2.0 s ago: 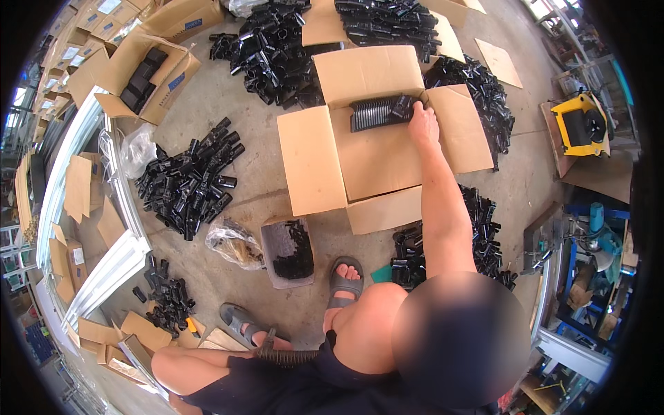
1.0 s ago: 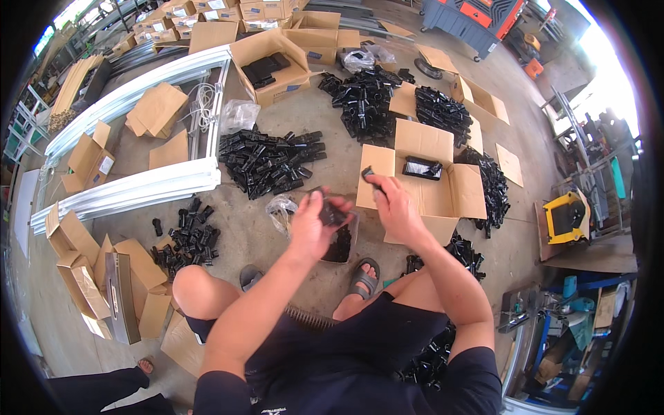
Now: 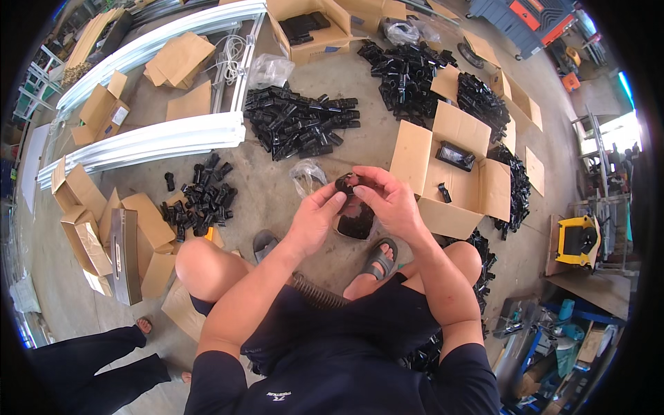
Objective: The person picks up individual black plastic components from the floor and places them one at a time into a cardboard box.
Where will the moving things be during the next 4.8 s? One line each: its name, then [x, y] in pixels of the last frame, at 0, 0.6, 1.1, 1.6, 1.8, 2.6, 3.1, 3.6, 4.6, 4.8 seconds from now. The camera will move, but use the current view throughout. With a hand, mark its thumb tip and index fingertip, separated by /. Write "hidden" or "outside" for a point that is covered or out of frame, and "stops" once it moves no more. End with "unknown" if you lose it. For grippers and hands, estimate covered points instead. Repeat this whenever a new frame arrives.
black pipe clamp joint: [348, 185] [352, 189] [356, 193] [360, 197] [361, 197] [344, 182] [341, 178] [339, 186] hidden hidden
left hand: [344, 196]/[354, 180] [349, 202]/[353, 178] [350, 207]/[350, 178] [351, 213]/[349, 184] [354, 217]/[350, 182] [344, 201]/[321, 153] [334, 196]/[327, 153] [332, 202]/[333, 155] [332, 199]/[338, 161] [334, 202]/[342, 165]
right hand: [358, 189]/[355, 170] [361, 199]/[360, 174] [365, 201]/[360, 177] [361, 205]/[361, 182] [365, 196]/[364, 176] [364, 205]/[365, 199] [365, 201]/[364, 199] [350, 189]/[346, 182] [348, 204]/[343, 191] [349, 204]/[346, 193]

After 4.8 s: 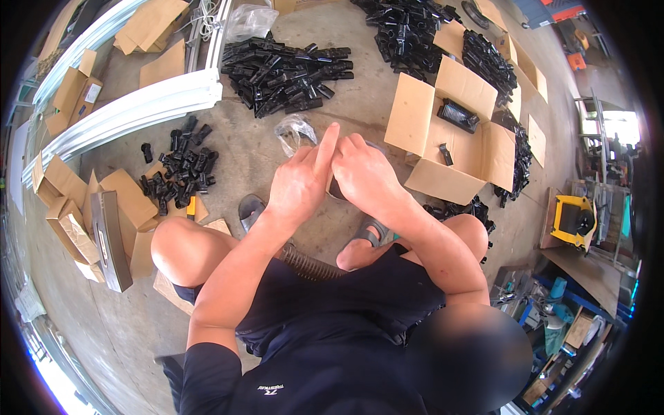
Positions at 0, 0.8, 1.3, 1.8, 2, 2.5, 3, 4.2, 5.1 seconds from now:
black pipe clamp joint: hidden [309, 112] [281, 121] [304, 124] [310, 124] [337, 139] [341, 134] [343, 137] [342, 130]
left hand: [326, 166]/[335, 124] [296, 124]/[300, 116] [267, 132]/[273, 124] [289, 136]/[297, 131] [295, 133]/[302, 128] [320, 147]/[324, 140] [328, 145]/[331, 135] [329, 150]/[330, 140] [332, 142]/[332, 135]
right hand: [343, 169]/[340, 156] [364, 166]/[367, 164] [308, 158]/[309, 160] [314, 151]/[314, 147] [340, 127]/[335, 123] [358, 147]/[354, 135] [355, 144]/[356, 135] [351, 142]/[364, 141] [350, 139]/[365, 143]

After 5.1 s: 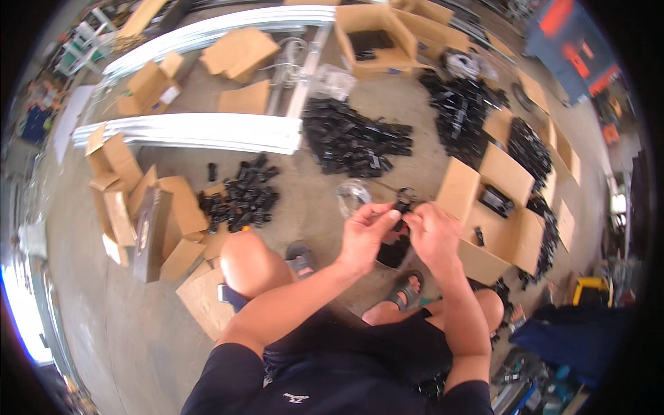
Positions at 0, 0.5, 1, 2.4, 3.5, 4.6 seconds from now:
black pipe clamp joint: [403, 205] [411, 205] [412, 208] [413, 210] [386, 222] hidden
left hand: [393, 214]/[394, 208] [400, 213]/[400, 207] [402, 216]/[404, 209] [404, 222]/[405, 213] [370, 226]/[374, 212] [311, 153]/[324, 136]
right hand: [407, 214]/[418, 219] [417, 211]/[424, 216] [417, 213]/[422, 217] [422, 214]/[424, 222] [385, 250]/[403, 196] [506, 219]/[510, 218]

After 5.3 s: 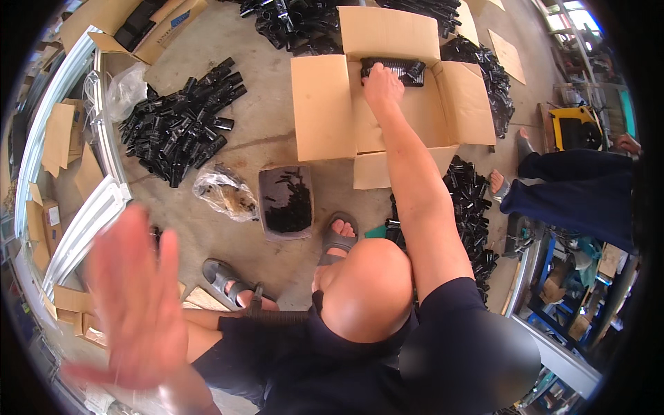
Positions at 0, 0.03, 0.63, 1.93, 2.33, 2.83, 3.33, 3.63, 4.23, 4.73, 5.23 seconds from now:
black pipe clamp joint: [368, 71] [379, 74] [368, 84] [207, 228] [205, 226] [193, 238] [204, 232] [196, 238] [190, 250] [190, 262] [194, 262]
left hand: [72, 359]/[134, 254] [75, 310]/[143, 193] [229, 223]/[259, 205] [193, 237]/[202, 219] [198, 232]/[197, 225] [187, 254]/[189, 226] [207, 250]/[209, 232] [205, 261]/[202, 232] [197, 273]/[189, 243] [198, 287]/[189, 256] [198, 293]/[188, 258]
right hand: [374, 81]/[386, 80] [377, 82]/[388, 82] [372, 97]/[371, 106] [216, 240]/[211, 214] [220, 248]/[213, 217] [216, 244]/[205, 214] [223, 253]/[209, 216] [221, 265]/[199, 234] [223, 275]/[201, 245] [221, 285]/[206, 258] [222, 284]/[207, 254]

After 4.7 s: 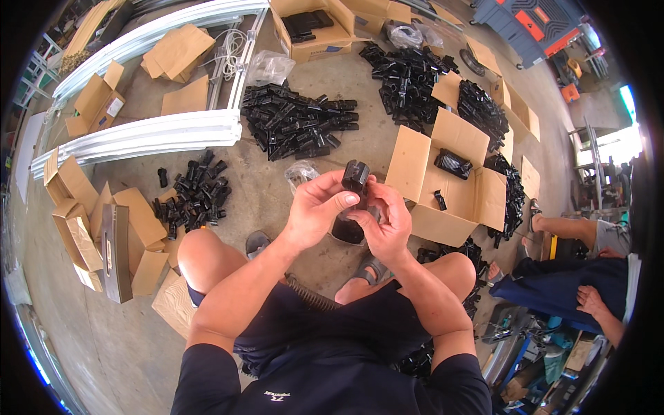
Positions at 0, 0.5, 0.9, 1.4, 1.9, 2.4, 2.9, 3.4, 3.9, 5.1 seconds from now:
black pipe clamp joint: [355, 182] [354, 184] [357, 186] [359, 188] [372, 197] [373, 195] [344, 161] [281, 130] [323, 163] [345, 191]
left hand: [354, 197]/[363, 175] [353, 201]/[360, 177] [356, 203]/[365, 177] [358, 205]/[362, 178] [362, 210]/[366, 184] [364, 214]/[364, 191] [340, 183]/[344, 171] [281, 144]/[290, 133] [322, 181]/[297, 126] [338, 202]/[352, 158]
right hand: [350, 213]/[370, 183] [347, 215]/[364, 185] [350, 216]/[366, 187] [360, 213]/[379, 180] [377, 206]/[380, 180] [379, 202]/[381, 179] [373, 167]/[370, 150] [337, 178]/[341, 179] [345, 214]/[344, 211] [356, 194]/[352, 187]

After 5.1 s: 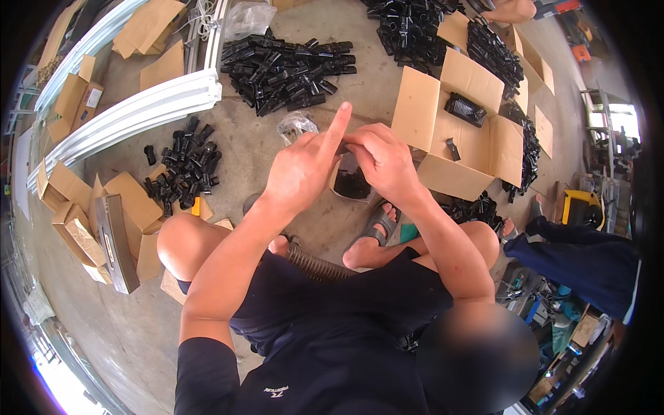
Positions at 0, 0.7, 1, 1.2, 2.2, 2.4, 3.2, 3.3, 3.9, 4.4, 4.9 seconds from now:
black pipe clamp joint: [341, 145] [337, 128] [330, 135] [326, 132] [289, 83] [287, 84] [281, 95] [290, 95] [332, 106] [339, 103] [338, 101]
left hand: [335, 159]/[346, 106] [327, 147]/[331, 106] [324, 148]/[329, 103] [321, 147]/[325, 103] [280, 99]/[277, 85] [275, 102]/[277, 90] [268, 109]/[273, 101] [277, 106]/[281, 101] [320, 117]/[321, 108] [328, 116]/[327, 106] [325, 114]/[325, 103]
right hand: [355, 148]/[350, 141] [367, 123]/[365, 112] [341, 133]/[338, 125] [340, 134]/[336, 125] [322, 150]/[324, 152] [313, 149]/[316, 149] [313, 130]/[311, 129] [326, 109]/[323, 108] [353, 117]/[350, 107] stops

